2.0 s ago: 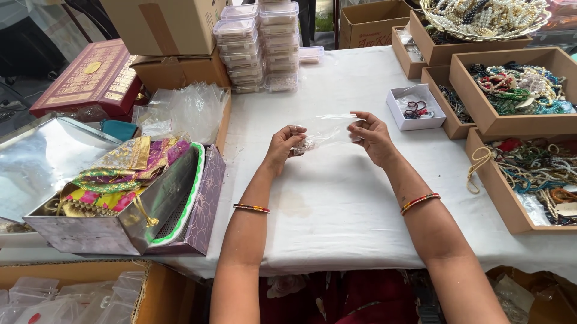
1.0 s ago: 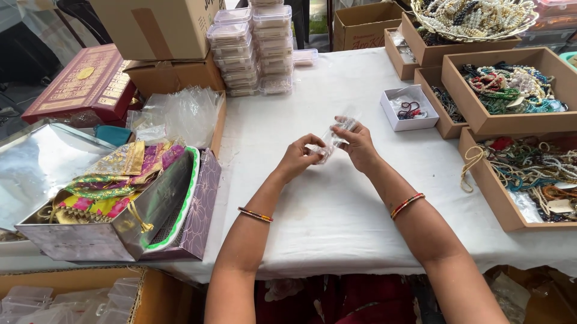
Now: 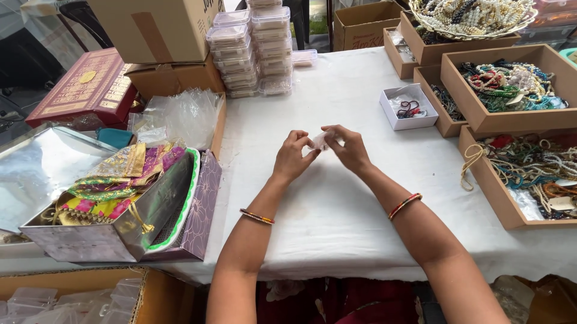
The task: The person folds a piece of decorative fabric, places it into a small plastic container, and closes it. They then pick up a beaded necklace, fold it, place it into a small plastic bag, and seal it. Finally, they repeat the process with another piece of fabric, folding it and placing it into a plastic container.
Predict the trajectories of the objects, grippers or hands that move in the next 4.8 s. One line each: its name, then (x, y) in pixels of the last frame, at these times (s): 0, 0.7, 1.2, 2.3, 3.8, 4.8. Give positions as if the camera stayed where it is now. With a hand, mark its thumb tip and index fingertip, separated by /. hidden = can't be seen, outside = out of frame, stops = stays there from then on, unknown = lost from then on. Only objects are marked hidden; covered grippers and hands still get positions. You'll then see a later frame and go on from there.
left hand: (317, 153)/(310, 144) (321, 150)/(316, 142) (321, 145)/(312, 151) (305, 137)/(305, 134) (308, 145)/(312, 128) (313, 145)/(297, 119)

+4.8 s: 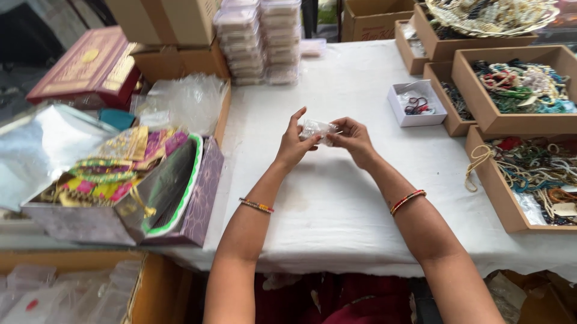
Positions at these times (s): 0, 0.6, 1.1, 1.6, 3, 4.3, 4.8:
small clear plastic bag with jewelry: (317, 131) (320, 145) (320, 145) (318, 145) (311, 147) hidden hidden
gold and white patterned fabric pouch: (124, 146) (129, 143) (133, 141) hidden (305, 127) (309, 130) (314, 112)
left hand: (319, 135)/(304, 108) (161, 134)/(146, 122) (125, 146)/(122, 140) unknown
right hand: (329, 134)/(330, 126) (328, 145)/(329, 138) (328, 144)/(329, 138) (326, 143)/(327, 136) (322, 148)/(321, 146) (325, 162)/(331, 159) (331, 108)/(324, 103)

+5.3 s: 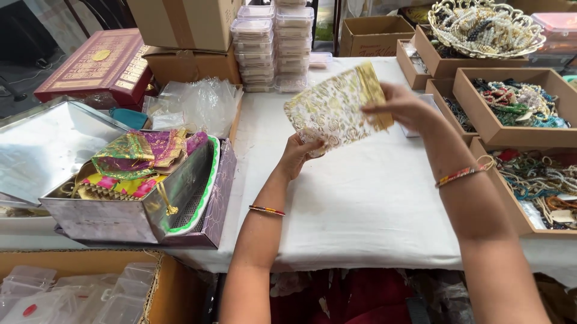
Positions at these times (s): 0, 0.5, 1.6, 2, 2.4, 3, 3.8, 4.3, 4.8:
gold and white patterned fabric pouch: (337, 110) (344, 138) (350, 119) (354, 141) (345, 145) (337, 152) (337, 153) (336, 157) (338, 164)
left hand: (322, 141)/(322, 134) (309, 141)/(314, 135) (323, 143)/(321, 138) (334, 150)/(338, 148) (340, 159)/(334, 142) (327, 152)/(325, 148) (336, 154)/(334, 146) (334, 153)/(333, 148) (329, 153)/(331, 150)
right hand: (362, 107)/(361, 96) (372, 135)/(369, 130) (363, 135)/(352, 134) (355, 144)/(352, 142) (351, 143)/(346, 136) (344, 154)/(338, 148) (346, 155)/(337, 147) (346, 146)/(338, 147) (347, 152)/(341, 146)

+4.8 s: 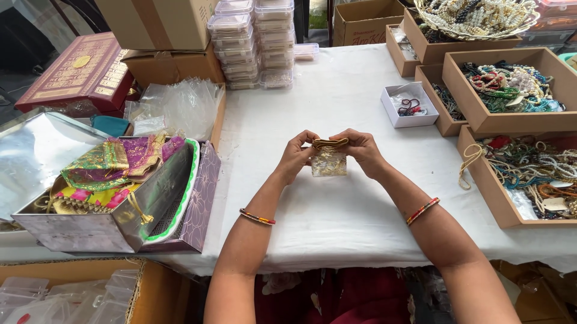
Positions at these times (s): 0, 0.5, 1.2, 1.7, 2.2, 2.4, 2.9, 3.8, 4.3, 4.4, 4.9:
gold and white patterned fabric pouch: (329, 157) (323, 158) (326, 149) (325, 146) (315, 134) (315, 134) (316, 123) (321, 134) (316, 132) stops
left hand: (319, 147)/(321, 144) (309, 149)/(315, 148) (322, 149)/(321, 142) (314, 146)/(314, 142) (309, 132)/(309, 133) (306, 133)/(308, 132) (307, 129)/(306, 124) (319, 131)/(315, 127) (314, 129)/(313, 124) (314, 130)/(314, 123) (314, 134)/(316, 125)
right hand: (337, 145)/(331, 139) (337, 141)/(328, 144) (333, 150)/(335, 148) (341, 144)/(332, 138) (321, 139)/(320, 134) (321, 137)/(323, 138) (323, 130)/(329, 125) (328, 121)/(334, 108) (322, 127)/(327, 115) (322, 127)/(327, 114) (322, 130)/(324, 120)

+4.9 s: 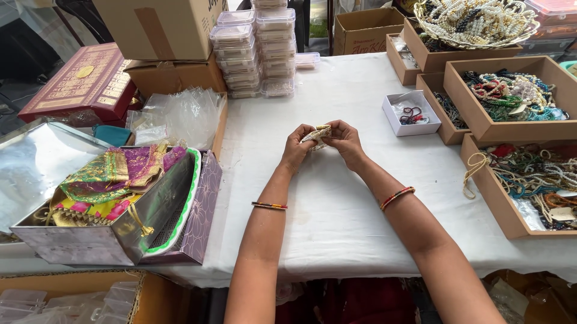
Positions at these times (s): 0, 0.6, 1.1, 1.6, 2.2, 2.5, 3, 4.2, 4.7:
left hand: (315, 142)/(317, 133) (317, 139)/(319, 129) (314, 142)/(315, 127) (313, 140)/(314, 130) (308, 135)/(309, 124) (306, 133)/(308, 127) (306, 134)/(305, 122) (307, 129)/(306, 123) (315, 133)/(311, 130)
right hand: (323, 137)/(324, 127) (321, 136)/(321, 119) (320, 137)/(318, 132) (322, 131)/(325, 125) (318, 139)/(318, 131) (316, 143)/(320, 125) (315, 139)/(316, 131) (315, 142)/(317, 132) (334, 131)/(336, 118)

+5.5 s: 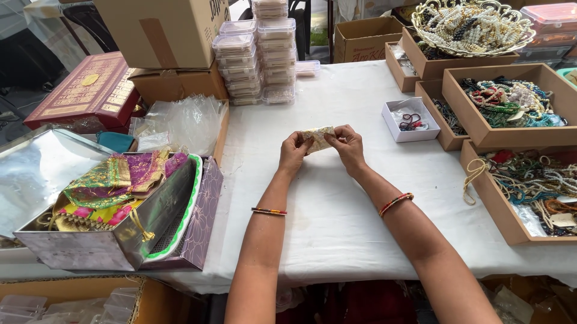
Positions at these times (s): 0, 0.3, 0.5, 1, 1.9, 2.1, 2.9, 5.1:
gold and white patterned fabric pouch: (318, 140) (319, 141) (319, 141) (320, 143) (320, 158) (319, 159) (319, 158) (310, 163)
left hand: (313, 137)/(312, 137) (314, 137)/(313, 138) (313, 137)/(314, 138) (316, 144)/(315, 139) (314, 140)/(314, 145) (313, 138)/(313, 146) (311, 133)/(311, 143) outside
right hand: (326, 133)/(328, 137) (330, 131)/(330, 132) (329, 131)/(329, 125) (320, 147)/(322, 133) (319, 142)/(316, 139) (318, 143)/(315, 145) (318, 146)/(314, 145) (309, 155)/(309, 153)

